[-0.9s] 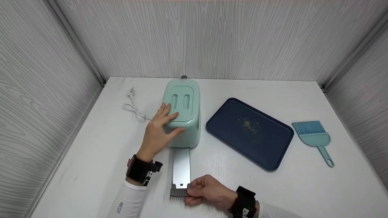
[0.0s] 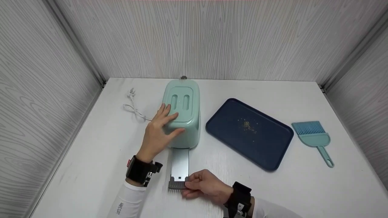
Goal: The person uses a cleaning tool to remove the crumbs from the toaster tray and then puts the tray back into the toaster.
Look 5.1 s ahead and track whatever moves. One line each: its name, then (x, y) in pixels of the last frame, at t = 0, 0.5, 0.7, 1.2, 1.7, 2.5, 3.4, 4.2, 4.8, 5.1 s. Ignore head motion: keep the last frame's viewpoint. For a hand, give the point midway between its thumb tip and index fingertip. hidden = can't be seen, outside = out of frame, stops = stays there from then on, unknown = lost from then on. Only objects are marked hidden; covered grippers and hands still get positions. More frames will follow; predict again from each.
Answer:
metal crumb tray with gray handle: (179, 176) (179, 172) (179, 171) (178, 167) (178, 164) (178, 158) (179, 155) (179, 153) stops
right hand: (182, 183) (181, 177) (181, 175) (181, 170) (180, 166) (181, 158) (182, 153) (183, 151) stops

